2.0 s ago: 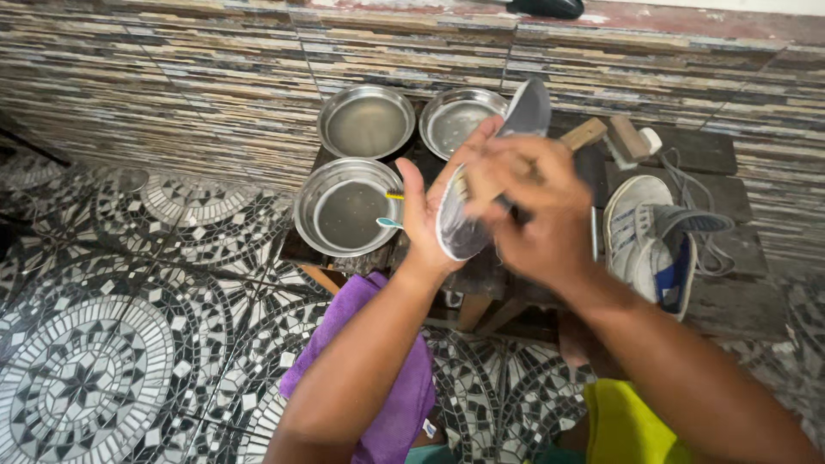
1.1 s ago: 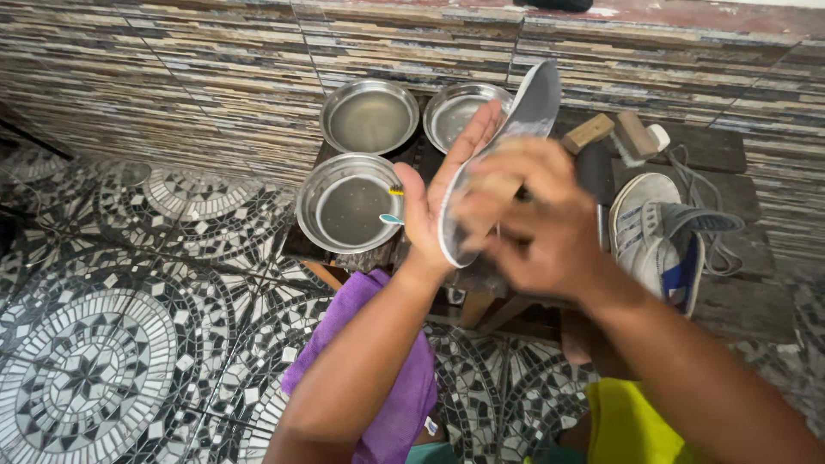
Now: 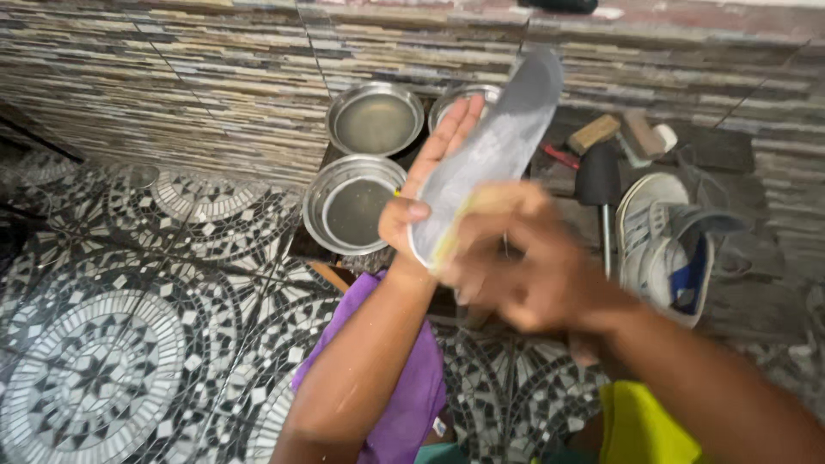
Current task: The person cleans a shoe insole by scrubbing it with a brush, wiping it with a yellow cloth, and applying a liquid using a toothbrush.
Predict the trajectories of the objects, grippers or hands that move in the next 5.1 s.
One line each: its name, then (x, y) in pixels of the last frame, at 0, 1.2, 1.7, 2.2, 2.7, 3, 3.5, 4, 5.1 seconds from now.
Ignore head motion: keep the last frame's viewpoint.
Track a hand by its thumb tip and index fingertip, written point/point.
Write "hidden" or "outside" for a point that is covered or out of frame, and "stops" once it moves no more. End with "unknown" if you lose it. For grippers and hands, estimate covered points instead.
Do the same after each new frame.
gray shoe insole: (490, 157) (490, 172) (505, 195) (490, 176) (480, 182) (481, 178) (503, 189) (483, 167) (509, 148)
wooden scrub brush: (474, 226) (506, 189) (544, 134) (510, 206) (549, 157) (601, 112) (553, 162) (489, 214) (529, 202)
left hand: (425, 206)/(464, 105) (439, 224)/(500, 122) (449, 237)/(510, 123) (417, 227)/(483, 119) (406, 223)/(482, 115) (413, 217)/(471, 116) (446, 212)/(513, 123) (426, 217)/(478, 120) (469, 211)/(498, 110)
right hand: (461, 284)/(449, 265) (477, 225)/(476, 196) (522, 154)/(535, 111) (485, 275)/(472, 244) (534, 212)/(517, 184) (582, 128)/(599, 88) (518, 179)/(532, 139) (467, 254)/(450, 217) (516, 202)/(538, 176)

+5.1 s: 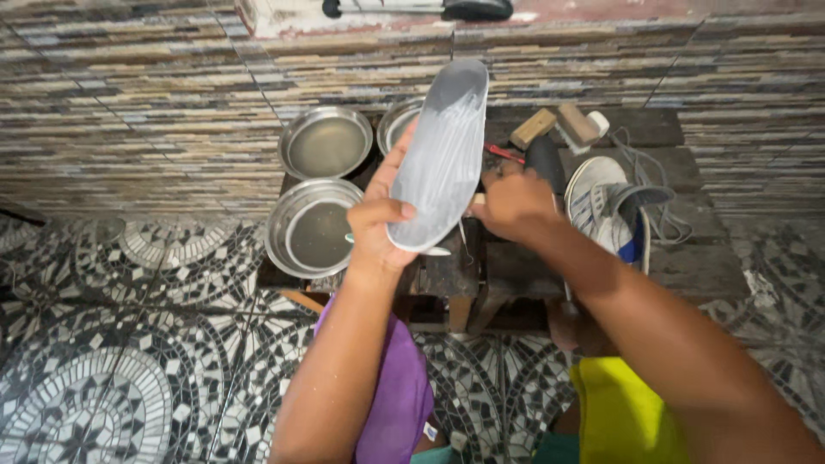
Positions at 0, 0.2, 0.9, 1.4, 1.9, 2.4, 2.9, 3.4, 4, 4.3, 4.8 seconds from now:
gray shoe insole: (442, 157) (444, 142) (517, 158) (580, 208) (530, 314) (522, 340) (479, 385) (436, 328) (466, 361) (448, 345) (501, 187)
wooden scrub brush: (480, 202) (496, 208) stops
yellow cloth: (627, 415) (627, 415) (732, 394) hidden hidden hidden (739, 441) (612, 463) hidden hidden outside
left hand: (413, 221)/(427, 123) (414, 220)/(432, 140) (476, 239)/(495, 134) (518, 262)/(569, 169) (461, 336)/(508, 203) (444, 348)/(525, 237) (379, 304)/(455, 216) (346, 265)/(457, 189) (401, 302)/(489, 243) (382, 273)/(494, 230) (389, 234)/(481, 211)
right hand: (471, 204)/(489, 176) (566, 281)/(574, 234) (778, 398)/(776, 364) (592, 217)/(627, 176) (564, 204)/(575, 165) (546, 203)/(564, 178) (493, 297)/(501, 262) (460, 411)/(458, 355) (498, 300)/(530, 228) (480, 401)/(507, 308) outside/(425, 436)

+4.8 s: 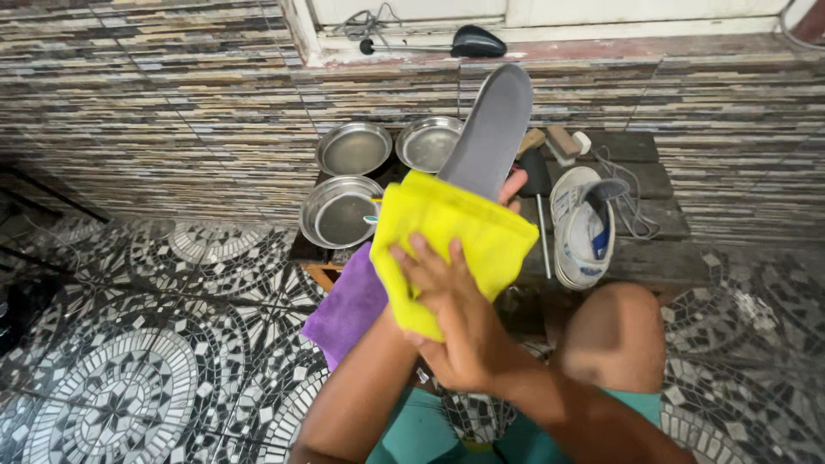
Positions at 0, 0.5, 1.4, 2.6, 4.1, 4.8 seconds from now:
gray shoe insole: (480, 161) (416, 173) (393, 191) (451, 267) (389, 190) (438, 307)
yellow cloth: (451, 238) (556, 300) (520, 319) (476, 213) (523, 297) (507, 228)
left hand: (396, 194)/(465, 180) (372, 204)/(431, 143) (370, 227)/(400, 153) (424, 227)/(440, 177) (294, 182)/(319, 110) (432, 275)/(476, 234)
right hand: (411, 326)/(406, 304) (594, 276)/(604, 255) (523, 318)/(522, 298) (475, 235)/(456, 205) (539, 251)/(547, 212) (459, 262)/(448, 259)

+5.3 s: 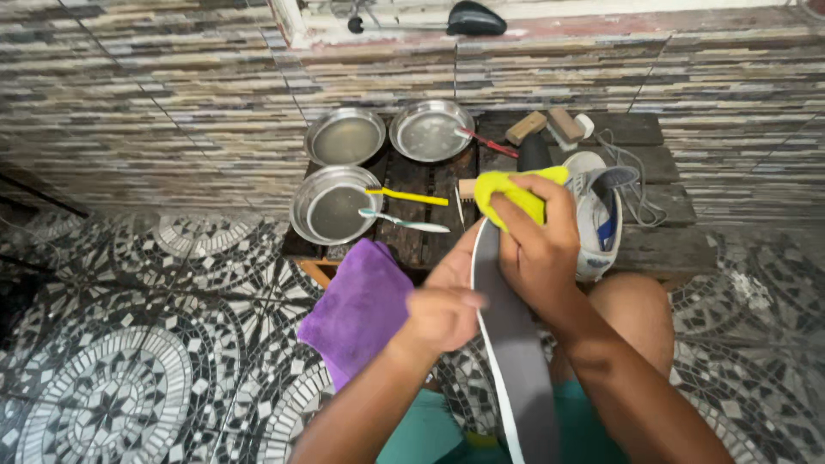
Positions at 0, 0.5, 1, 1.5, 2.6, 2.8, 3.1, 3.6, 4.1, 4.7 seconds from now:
gray shoe insole: (511, 335) (460, 321) (467, 345) (446, 158) (436, 226) (442, 217) (429, 204) (426, 195) (417, 198) (424, 199)
yellow cloth: (513, 196) (507, 210) (507, 216) (558, 175) (554, 220) (554, 225) (559, 263) (531, 295) (774, 233) (745, 323)
left hand: (476, 314)/(504, 224) (426, 305)/(457, 277) (446, 290)/(481, 240) (421, 110)/(431, 84) (388, 153)/(438, 129) (373, 167)/(388, 155) (362, 169)/(369, 155) (427, 186)/(416, 171) (417, 187)/(420, 170) (423, 187)/(432, 174)
right hand: (509, 207)/(489, 198) (505, 239)/(500, 219) (469, 278)/(467, 237) (592, 162)/(637, 116) (566, 173)/(574, 146) (542, 172)/(547, 145) (518, 243)/(508, 195) (496, 247)/(498, 213) outside outside/(820, 265)

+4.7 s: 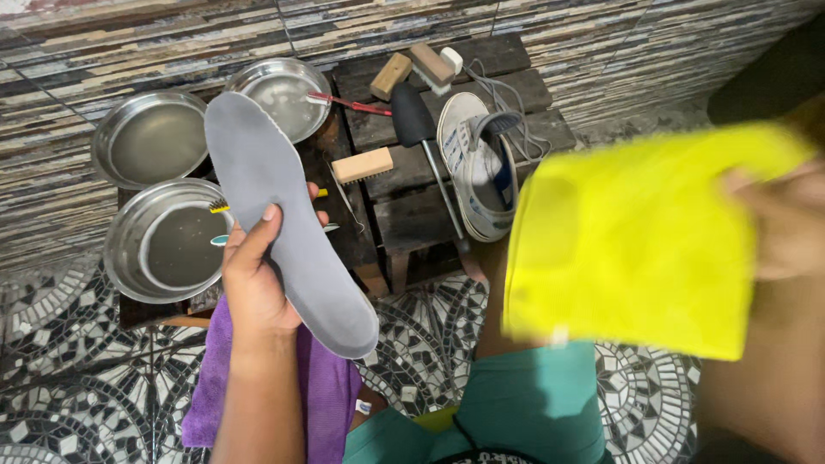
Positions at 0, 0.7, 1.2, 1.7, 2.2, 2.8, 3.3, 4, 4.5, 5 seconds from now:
gray shoe insole: (286, 222) (256, 212) (250, 215) (238, 226) (229, 231) (262, 256) (271, 255) (285, 253) (306, 256) (313, 265)
yellow cloth: (638, 245) (510, 301) stops
red toothbrush: (353, 104) (353, 104) (331, 97) (303, 83) (296, 72) (302, 86) (284, 76) (290, 73) (285, 163) (288, 149)
left hand: (278, 210)/(287, 182) (267, 225)/(249, 182) (237, 227)/(239, 170) (142, 246)/(220, 178) (124, 244)/(210, 162) (163, 224)/(226, 164) (179, 225)/(216, 158) (179, 214)/(231, 157) (196, 216)/(255, 150) (212, 209)/(285, 158)
right hand: (729, 181)/(687, 174) (427, 205)/(447, 198) (362, 109)/(370, 104) (324, 84)/(333, 77) (313, 72)/(319, 65) (319, 92)/(334, 104) (304, 98)/(316, 123) (315, 92)/(315, 117) (328, 157)/(320, 149) (314, 129)/(321, 134)

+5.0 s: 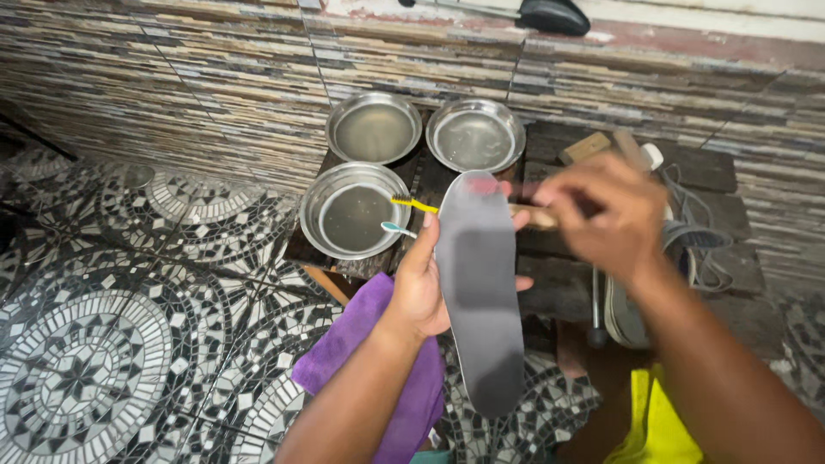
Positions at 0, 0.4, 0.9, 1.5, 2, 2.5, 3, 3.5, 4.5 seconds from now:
gray shoe insole: (480, 291) (486, 297) (484, 296) (482, 296) (492, 297) (491, 300) (495, 301) (493, 299) (484, 295)
red toothbrush: (513, 189) (503, 204) (526, 186) (531, 204) (543, 190) (548, 183) (538, 194) (516, 208) (546, 193)
left hand: (431, 211)/(498, 193) (442, 218)/(511, 199) (430, 215)/(515, 205) (429, 214)/(517, 202) (435, 219)/(518, 205) (438, 217)/(521, 206) (444, 220)/(522, 205) (440, 217)/(519, 201) (424, 214)/(511, 200)
right hand: (542, 182)/(546, 189) (531, 204)/(528, 205) (558, 177)/(564, 181) (560, 192)/(567, 193) (567, 182)/(580, 178) (571, 175)/(583, 172) (558, 187)/(572, 184) (544, 193)/(556, 194) (573, 184)/(586, 179)

